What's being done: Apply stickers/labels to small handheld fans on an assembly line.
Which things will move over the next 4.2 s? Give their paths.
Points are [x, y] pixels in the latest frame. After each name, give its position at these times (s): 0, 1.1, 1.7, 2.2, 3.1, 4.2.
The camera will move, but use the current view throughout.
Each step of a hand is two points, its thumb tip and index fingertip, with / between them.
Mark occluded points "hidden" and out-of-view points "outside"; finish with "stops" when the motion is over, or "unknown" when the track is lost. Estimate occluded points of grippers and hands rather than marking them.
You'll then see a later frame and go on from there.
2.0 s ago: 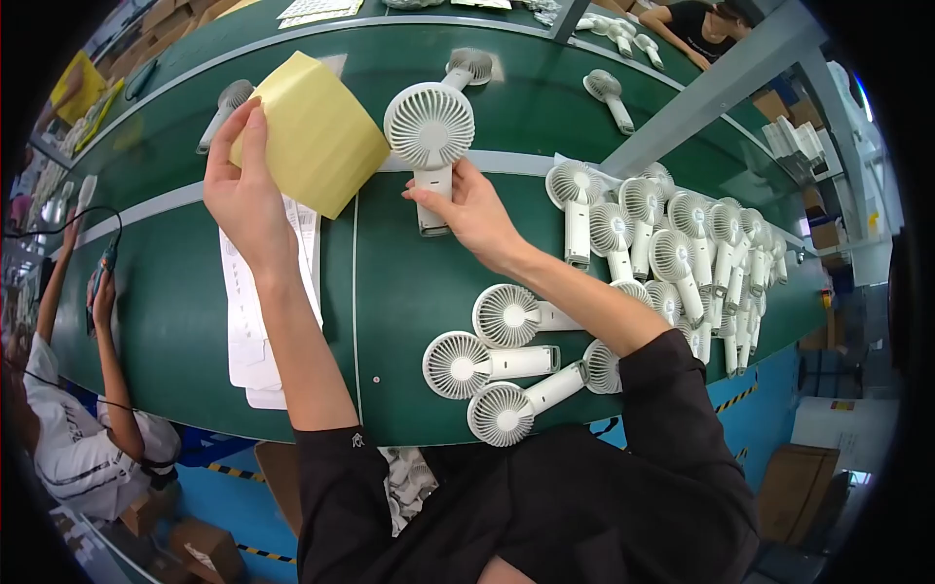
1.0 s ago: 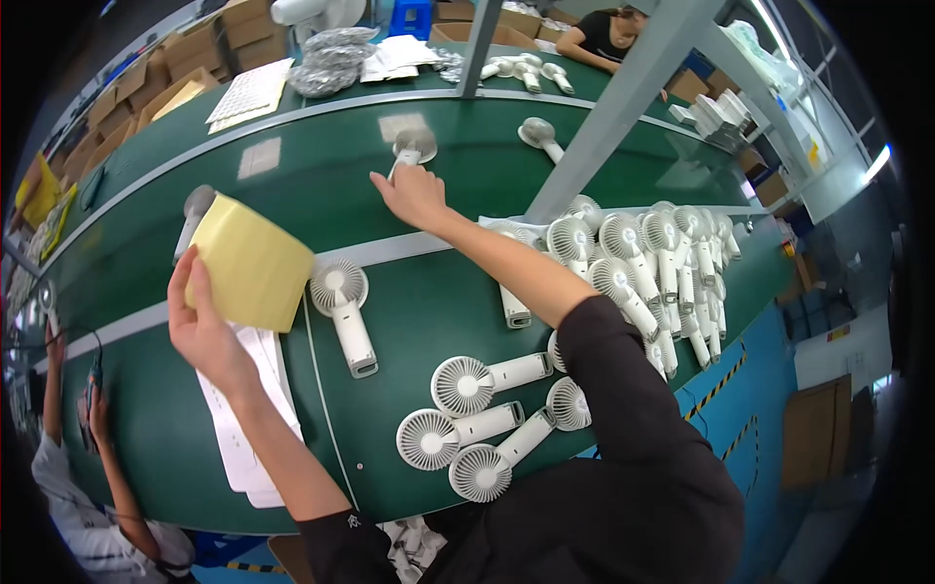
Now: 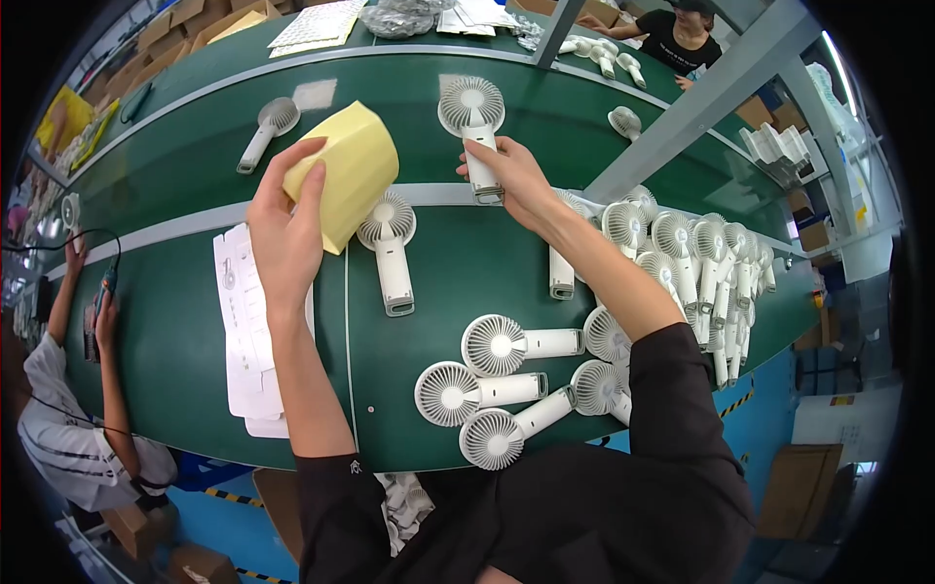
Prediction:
empty yellow backing sheet: [348, 172] [359, 170] [356, 170] [385, 178] [481, 123] [519, 102]
white handheld fan: [476, 136] [462, 211] [457, 226] [457, 240] stops
left hand: [320, 163]/[325, 143] [338, 164]/[346, 141] [337, 161]/[343, 139] [359, 170]/[355, 134] [264, 304]/[209, 293] [371, 410]/[359, 396]
right hand: [467, 141]/[470, 144] [456, 226]/[452, 222] [451, 240]/[450, 238] [414, 227]/[410, 206] [467, 130]/[473, 131] [516, 446]/[490, 398]

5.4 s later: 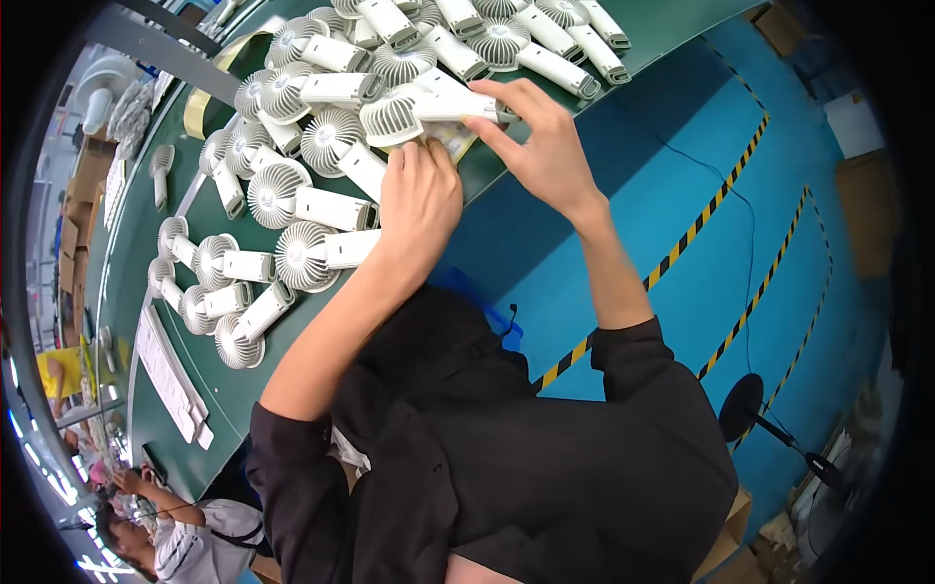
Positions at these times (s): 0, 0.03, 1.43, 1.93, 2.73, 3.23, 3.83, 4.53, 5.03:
yellow sheet of stickers: [450, 142] [450, 142] [468, 159] [428, 179] [451, 177] [411, 167] [430, 161] [192, 99] [63, 266]
white handheld fan: [428, 111] [429, 110] [430, 115] [420, 125] [415, 127] [415, 127] [414, 123] [435, 131] [354, 153]
white handheld fan: [326, 253] [326, 253] [326, 253] [326, 253] [326, 253] [326, 253] [326, 253] [326, 253] [313, 276]
left hand: [448, 169]/[433, 155] [445, 168]/[431, 154] [461, 159]/[442, 148] [469, 192]/[450, 181] [454, 191]/[437, 190] [468, 186]/[459, 176] [453, 194]/[447, 186] [65, 160]/[62, 153] unknown
right hand: [472, 127]/[476, 92] [470, 125]/[473, 89] [489, 122]/[484, 88] [498, 126]/[491, 92] [514, 201]/[520, 188] [477, 191]/[480, 177] [436, 149]/[403, 117] [459, 121]/[448, 91] [360, 261]/[320, 246]

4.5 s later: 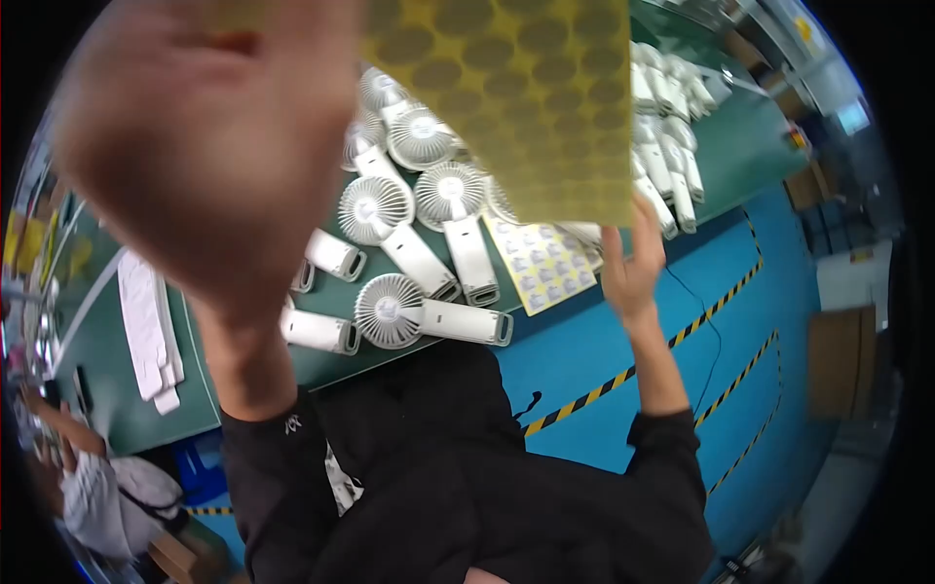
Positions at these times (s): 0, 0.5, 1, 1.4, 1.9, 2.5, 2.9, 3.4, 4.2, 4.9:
yellow sheet of stickers: [504, 95] [102, 134] [190, 147] [83, 214] [78, 214] [78, 208] [120, 172] [167, 120] [165, 119] [46, 279]
white handheld fan: [306, 69] [306, 69] [306, 69] [411, 38] [431, 14] [267, 63] [232, 82] [159, 164] [167, 154] [178, 162]
white handheld fan: [573, 229] [498, 210] [498, 210] hidden hidden hidden hidden hidden hidden hidden
white handheld fan: [427, 315] [386, 301] stops
right hand: [588, 228]/[593, 199] [442, 304]/[414, 275] [189, 133]/[206, 145] [350, 51]/[369, 39] [394, 32]/[403, 28] [244, 67]/[255, 82] [215, 86]/[223, 100] [149, 175]/[154, 182] [165, 172]/[177, 174] [164, 175]/[172, 185]

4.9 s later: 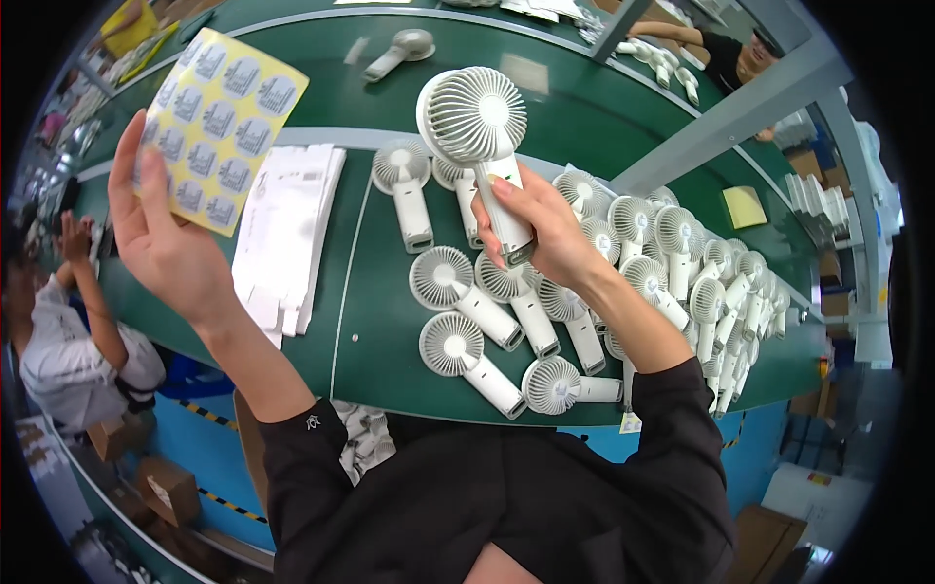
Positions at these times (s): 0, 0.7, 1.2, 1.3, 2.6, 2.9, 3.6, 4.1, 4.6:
yellow sheet of stickers: [219, 128] [167, 448] [288, 332] [306, 318] [363, 219] [345, 185] [324, 71] [325, 68] [342, 72]
white handheld fan: [488, 158] [338, 477] hidden hidden hidden hidden hidden hidden hidden
white handheld fan: [400, 53] [400, 53] [400, 53] [400, 53] [400, 53] [400, 53] [501, 79] [503, 77] [514, 115]
left hand: [143, 155]/[146, 120] [191, 461]/[159, 446] [264, 359]/[257, 323] [273, 340]/[268, 304] [361, 253]/[362, 225] [349, 208]/[350, 182] [320, 83]/[318, 62] [324, 79]/[322, 57] [332, 76]/[334, 58]
right hand: [497, 178]/[477, 181] [368, 476]/[369, 456] [345, 364]/[343, 345] [353, 351]/[360, 347] [406, 245]/[407, 246] [436, 210]/[435, 214] [476, 77]/[509, 92] [487, 80]/[503, 86] [498, 120]/[506, 126]

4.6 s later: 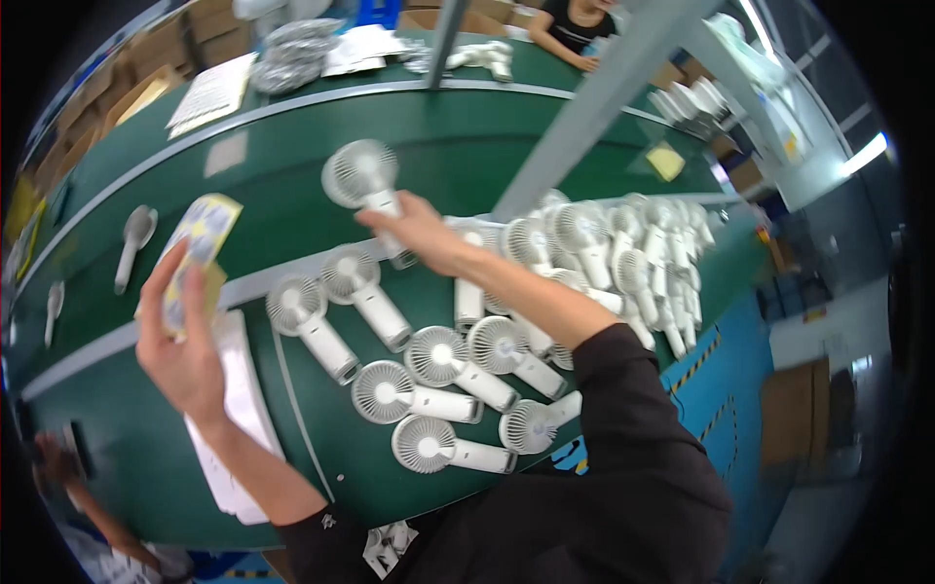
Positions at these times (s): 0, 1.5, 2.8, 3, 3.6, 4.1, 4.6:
yellow sheet of stickers: [194, 260] [252, 240] [274, 235] [266, 229] [252, 249] [261, 254] [263, 252]
white handheld fan: [374, 199] [404, 245] [389, 288] stops
left hand: [187, 272]/[180, 248] [264, 253]/[263, 223] [301, 257]/[297, 237] [301, 249]/[289, 225] [316, 285]/[282, 250] stops
right hand: [361, 214]/[371, 211] [390, 266]/[402, 263] [329, 243]/[316, 221] [327, 235]/[319, 225] [330, 282]/[331, 276] [333, 283]/[333, 276] [333, 282]/[334, 269]

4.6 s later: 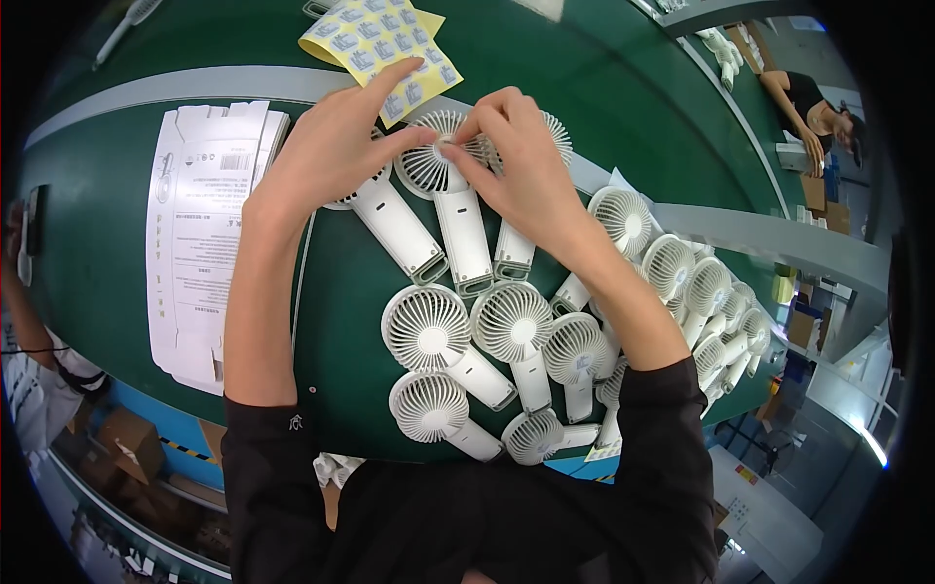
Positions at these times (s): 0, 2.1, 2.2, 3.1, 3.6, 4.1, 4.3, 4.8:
yellow sheet of stickers: [380, 51] [393, 39] [392, 46] [382, 29] [359, 64] [358, 69] stops
left hand: [427, 135]/[415, 65] [403, 89]/[409, 19] [407, 87]/[414, 27] [423, 96]/[406, 8] [412, 130]/[390, 58] stops
right hand: [454, 149]/[466, 134] [538, 82]/[551, 47] [534, 84]/[549, 41] [483, 57]/[484, 36] [442, 142]/[450, 132] [442, 140]/[450, 133] [442, 142]/[451, 131] [436, 146]/[447, 128]

